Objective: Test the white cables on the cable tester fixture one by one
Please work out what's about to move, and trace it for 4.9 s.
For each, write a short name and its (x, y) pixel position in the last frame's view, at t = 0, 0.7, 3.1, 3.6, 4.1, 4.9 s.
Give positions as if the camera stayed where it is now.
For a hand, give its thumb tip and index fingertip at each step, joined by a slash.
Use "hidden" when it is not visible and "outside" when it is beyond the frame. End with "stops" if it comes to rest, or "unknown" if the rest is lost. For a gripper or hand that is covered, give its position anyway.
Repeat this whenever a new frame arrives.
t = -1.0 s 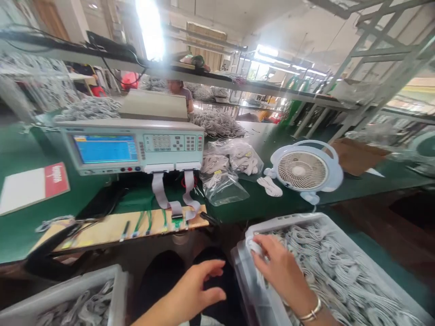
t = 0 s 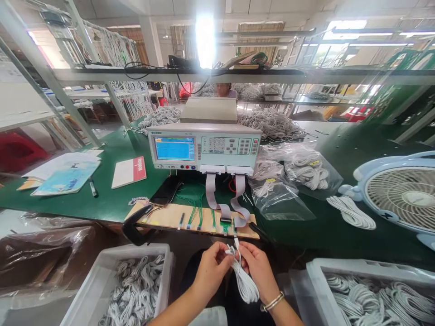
coiled white cable: (244, 277) (235, 273) hidden hidden hidden hidden
coiled white cable: hidden hidden hidden hidden (259, 266) (241, 269)
coiled white cable: hidden hidden hidden hidden (289, 292) (259, 310)
left hand: (234, 255)/(231, 255) (227, 240)/(224, 246) unknown

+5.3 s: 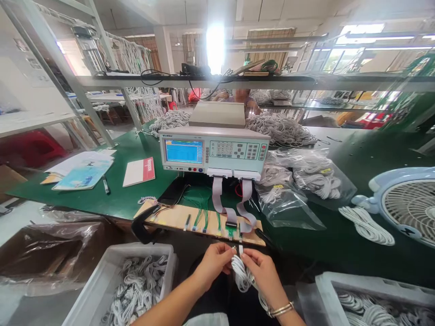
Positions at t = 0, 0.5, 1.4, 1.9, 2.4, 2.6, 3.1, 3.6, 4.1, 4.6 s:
coiled white cable: (240, 272) (241, 269) (238, 264) (237, 258) (199, 279) hidden hidden hidden hidden hidden
coiled white cable: (260, 293) (261, 290) (257, 292) (248, 265) (248, 300) (233, 294) (236, 282) (248, 279) (245, 271) (243, 274)
left hand: (235, 249)/(234, 257) (234, 247)/(231, 253) (231, 241)/(235, 246) (230, 234)/(237, 240) (209, 296)/(208, 273) (226, 309)/(227, 283) (233, 260)/(238, 259) (230, 257)/(233, 248) (233, 245)/(231, 251) (232, 243)/(229, 250)
right hand: (242, 254)/(237, 250) (243, 248)/(238, 248) (241, 247)/(235, 248) (239, 243)/(233, 246) (230, 258)/(227, 264) (230, 247)/(227, 258) (243, 268)/(243, 258) (243, 250)/(238, 248) (242, 250)/(240, 250) (243, 254)/(241, 251)

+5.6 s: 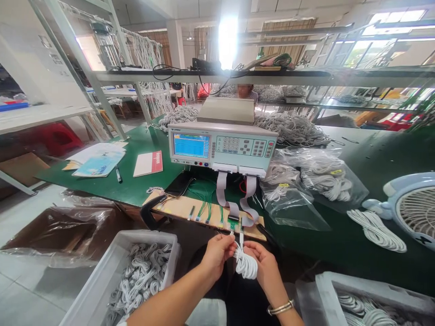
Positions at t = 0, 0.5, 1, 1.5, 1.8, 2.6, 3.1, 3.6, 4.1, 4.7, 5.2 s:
coiled white cable: (245, 263) (246, 263) (248, 265) (243, 264) (242, 262) (221, 278) hidden hidden hidden hidden hidden
coiled white cable: hidden hidden hidden hidden hidden hidden hidden outside (237, 271) (229, 266) (228, 283)
coiled white cable: hidden hidden hidden hidden hidden hidden hidden outside (272, 298) (263, 307) (256, 314)
left hand: (233, 236)/(231, 242) (233, 237)/(231, 243) (232, 237)/(232, 243) (232, 235)/(232, 241) (229, 225)/(239, 235) (222, 258)/(228, 263) unknown
right hand: (245, 248)/(242, 245) (245, 249)/(242, 246) (245, 246)/(243, 243) (245, 243)/(243, 241) (242, 238)/(239, 239) (247, 281)/(246, 276) outside outside (268, 258)/(262, 260) (228, 274)/(231, 273) (247, 257)/(242, 265)

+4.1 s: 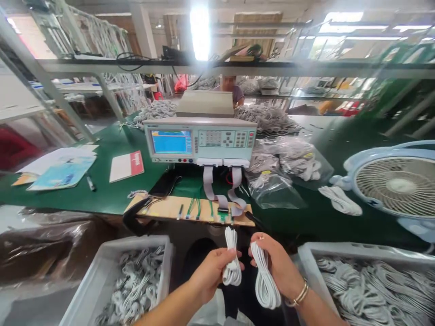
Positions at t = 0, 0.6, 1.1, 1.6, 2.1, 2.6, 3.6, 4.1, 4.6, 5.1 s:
coiled white cable: (231, 258) (223, 255) (224, 272) (227, 267) (239, 252) (238, 250) (232, 243) hidden hidden hidden
coiled white cable: (264, 276) (257, 285) (252, 293) (272, 275) (250, 267) (256, 266) (243, 248) (215, 266) (220, 249) (223, 270)
left hand: (234, 249)/(241, 255) (215, 238)/(229, 257) (231, 257)/(230, 243) (227, 240)/(228, 244) (226, 230)/(226, 236) (226, 227)/(222, 232) (221, 217)/(230, 225) (213, 241)/(220, 240) (221, 247)/(227, 256) (228, 238)/(234, 244)
right hand: (258, 241)/(253, 243) (223, 263)/(225, 262) (239, 244)/(235, 251) (238, 255)/(234, 247) (234, 229)/(232, 229) (236, 233)/(234, 228) (230, 224)/(231, 234) (214, 252)/(215, 259) (198, 287)/(197, 292) (233, 256)/(227, 246)

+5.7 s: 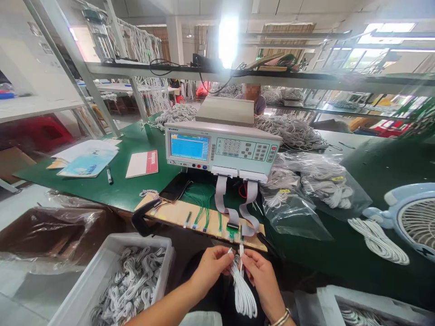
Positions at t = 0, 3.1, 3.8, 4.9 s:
coiled white cable: hidden outside (224, 285) (247, 285)
left hand: (233, 252)/(235, 255) outside (229, 265)/(230, 268) (234, 260)/(241, 257)
right hand: (240, 253)/(237, 253) outside (257, 266)/(247, 267) (242, 251)/(239, 251)

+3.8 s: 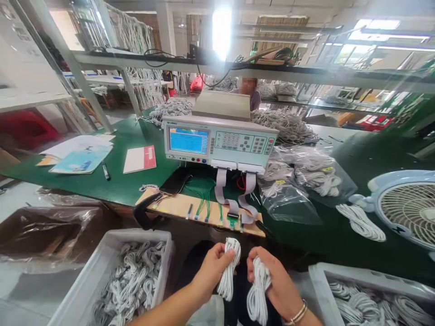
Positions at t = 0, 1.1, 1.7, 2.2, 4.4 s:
coiled white cable: (229, 268) (250, 266) (247, 262) (247, 262) hidden
coiled white cable: (258, 290) (260, 285) (261, 283) (262, 282) (224, 286)
left hand: (233, 250)/(234, 253) (237, 245)/(244, 242) (234, 234)/(232, 239) (234, 233)/(231, 241) unknown
right hand: (259, 249)/(249, 250) (244, 237)/(242, 237) (249, 245)/(247, 240) (252, 243)/(249, 239) (216, 250)/(214, 251)

